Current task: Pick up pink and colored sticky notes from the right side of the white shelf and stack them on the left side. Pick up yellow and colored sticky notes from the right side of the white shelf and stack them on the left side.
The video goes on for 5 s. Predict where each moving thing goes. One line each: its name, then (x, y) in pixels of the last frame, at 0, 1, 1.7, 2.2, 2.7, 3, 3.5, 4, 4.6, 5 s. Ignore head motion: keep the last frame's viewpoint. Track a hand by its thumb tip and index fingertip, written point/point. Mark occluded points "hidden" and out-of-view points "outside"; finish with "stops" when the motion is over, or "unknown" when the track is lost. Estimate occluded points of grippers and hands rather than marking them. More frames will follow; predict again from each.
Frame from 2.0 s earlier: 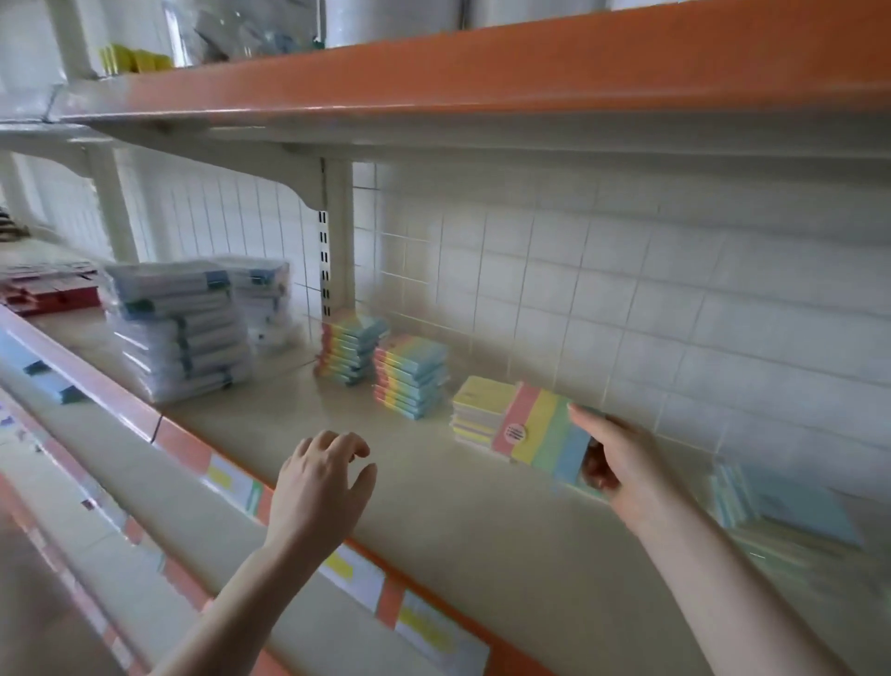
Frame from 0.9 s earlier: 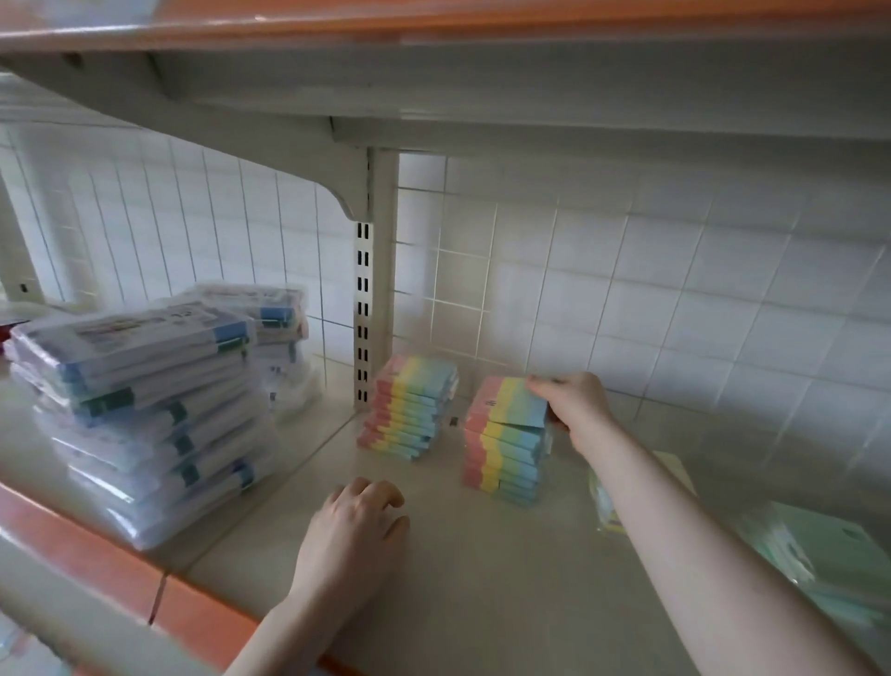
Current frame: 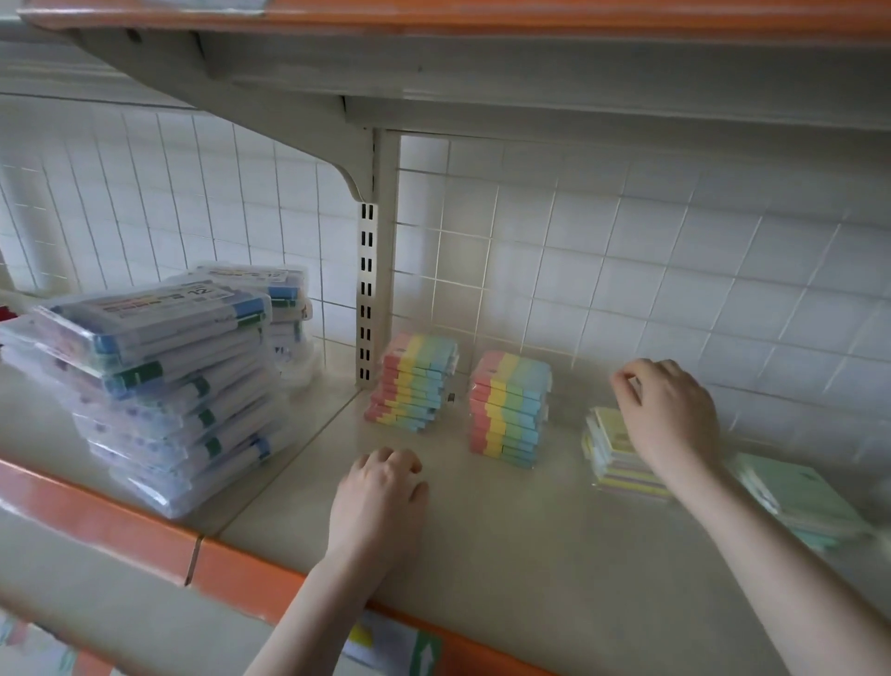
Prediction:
left hand: (421, 465)/(419, 448) outside outside outside outside outside outside outside outside outside
right hand: (623, 374)/(628, 382) outside outside unknown

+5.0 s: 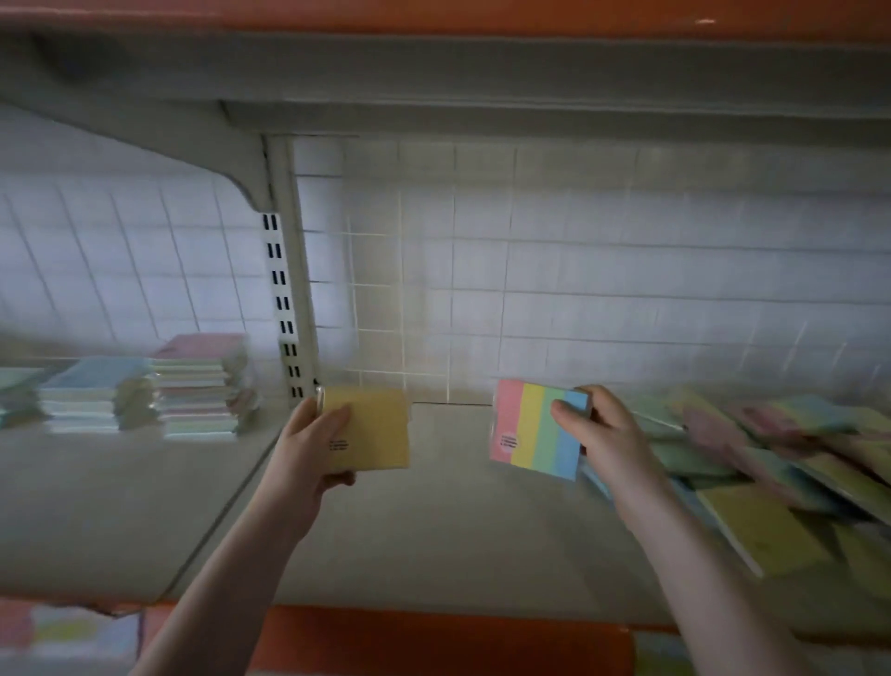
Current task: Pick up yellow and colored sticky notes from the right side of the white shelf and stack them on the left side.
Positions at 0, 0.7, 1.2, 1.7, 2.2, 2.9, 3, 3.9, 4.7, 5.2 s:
yellow sticky note pad: (365, 428) (18, 448) outside outside outside outside stops
rainbow striped sticky note pad: (539, 428) (223, 412) outside outside outside outside outside outside outside outside
left hand: (348, 409)/(353, 407) (8, 429)/(6, 426) outside outside outside outside outside outside outside outside
right hand: (550, 407)/(556, 414) (244, 389)/(240, 392) (2, 355)/outside outside outside outside outside outside outside outside

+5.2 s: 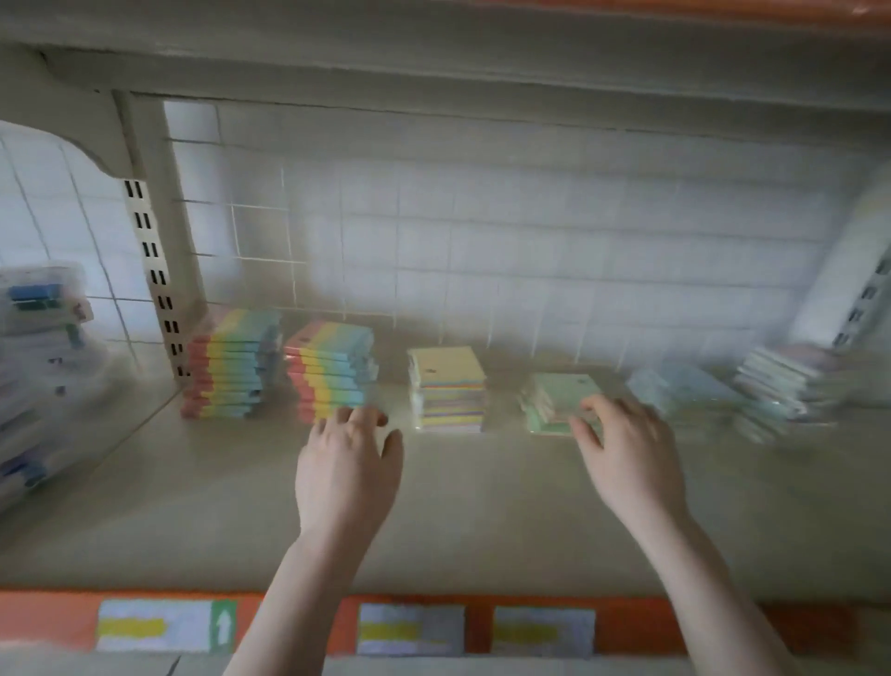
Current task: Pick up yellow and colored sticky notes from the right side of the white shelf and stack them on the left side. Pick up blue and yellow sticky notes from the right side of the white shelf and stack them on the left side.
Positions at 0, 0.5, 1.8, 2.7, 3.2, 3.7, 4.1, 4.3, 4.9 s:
blue sticky note pad: hidden outside outside outside outside outside outside outside (873, 482)
left hand: (390, 421)/(381, 412) (823, 483)/(791, 463) outside outside outside outside outside outside outside/(836, 461)
right hand: (579, 421)/(589, 421) outside outside outside outside outside outside outside outside

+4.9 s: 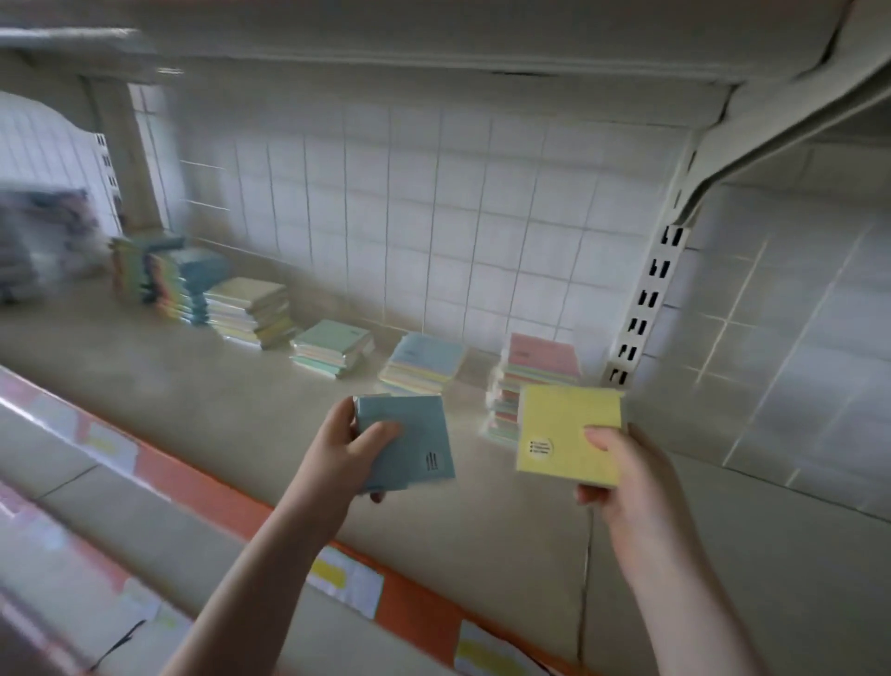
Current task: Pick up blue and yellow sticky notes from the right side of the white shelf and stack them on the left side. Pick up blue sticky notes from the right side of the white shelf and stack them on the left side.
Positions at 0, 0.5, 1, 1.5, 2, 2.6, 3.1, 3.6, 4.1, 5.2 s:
blue sticky note pad: (404, 442) (242, 384) (117, 342) (97, 341) (106, 335) (312, 318) (427, 346) stops
yellow sticky note pad: (569, 433) (378, 353) (247, 275) (246, 285) stops
left hand: (398, 428)/(392, 417) (235, 370)/(237, 364) (119, 331)/(117, 328) (95, 330)/(98, 327) (107, 323)/(111, 318) (310, 304)/(311, 301) (424, 326)/(412, 334) (415, 328)/(400, 314) (413, 420)/(406, 400) (692, 548)/(668, 511)
right hand: (583, 433)/(584, 429) (390, 350)/(386, 349) (253, 274)/(250, 271) (245, 282)/(257, 292) (280, 272)/(289, 276) (458, 396)/(454, 386) (530, 479)/(532, 464) (536, 468)/(534, 470) (535, 508)/(548, 494) outside

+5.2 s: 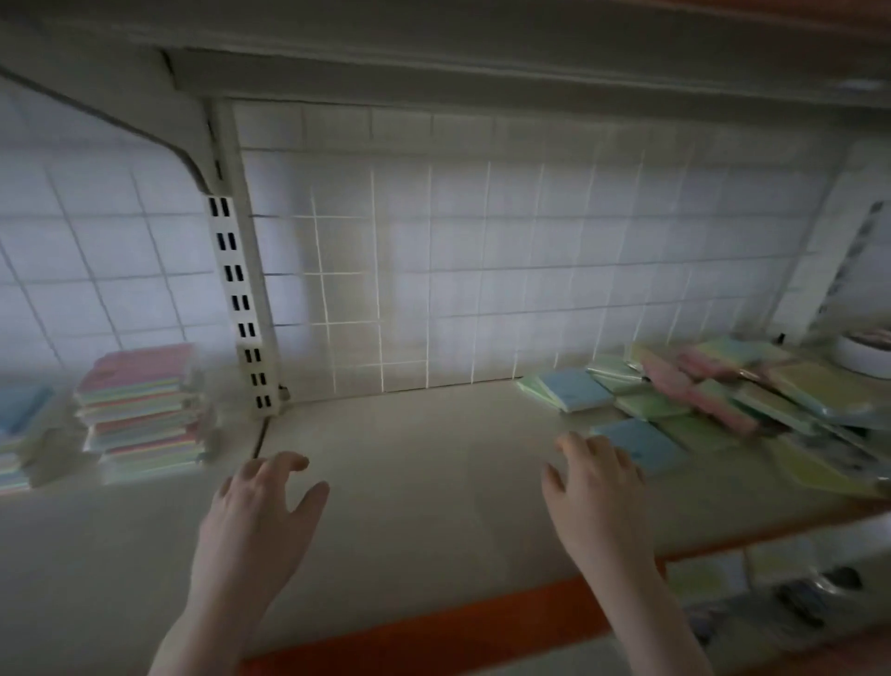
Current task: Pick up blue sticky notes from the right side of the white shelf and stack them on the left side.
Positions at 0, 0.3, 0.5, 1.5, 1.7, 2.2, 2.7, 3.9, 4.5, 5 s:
blue sticky note pad: (574, 387) (574, 387) (574, 387) (575, 393) (567, 394) (545, 423) (483, 461) outside outside outside
blue sticky note pad: (640, 445) (640, 445) (640, 445) (656, 441) (651, 449) (647, 450) (606, 451) (127, 451) (20, 457) (9, 459)
left hand: (321, 484)/(304, 461) (448, 435)/(425, 412) (485, 406)/(463, 386) (577, 406)/(552, 379) (557, 401)/(548, 368) (519, 415)/(523, 414) (451, 445)/(450, 451) outside outside outside
right hand: (545, 495)/(559, 475) (638, 451)/(649, 436) (650, 424)/(661, 412) (633, 448)/(654, 433) (632, 459)/(653, 434) (629, 476)/(637, 449) (604, 460)/(597, 428) (172, 455)/(173, 455) (89, 461)/(80, 466) (75, 463)/(71, 463)

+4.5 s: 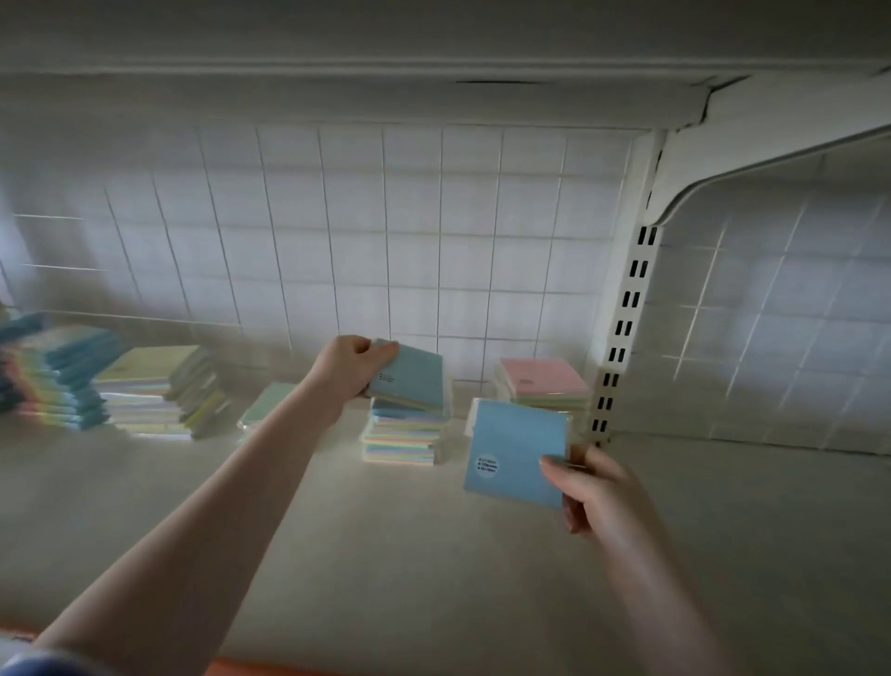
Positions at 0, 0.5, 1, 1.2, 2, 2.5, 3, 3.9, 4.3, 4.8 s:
blue sticky note pad: (518, 452) (500, 451) (482, 437) (463, 401) (413, 371) (415, 377) (414, 379) (403, 378) stops
left hand: (394, 344)/(390, 359) (399, 361)/(388, 379) (375, 345)/(367, 347) (343, 359)/(338, 362) (269, 424)/(264, 424) (273, 425)/(269, 419) (278, 421)/(278, 415) (284, 426)/(283, 421) (316, 445)/(312, 434) (556, 526)/(537, 499)
right hand: (537, 464)/(542, 469) (520, 461)/(519, 461) (503, 450)/(501, 452) (486, 413)/(485, 418) (440, 368)/(439, 379) (450, 379)/(451, 391) (450, 376)/(453, 395) (447, 358)/(454, 348) (540, 491)/(540, 480) (819, 622)/(841, 596)

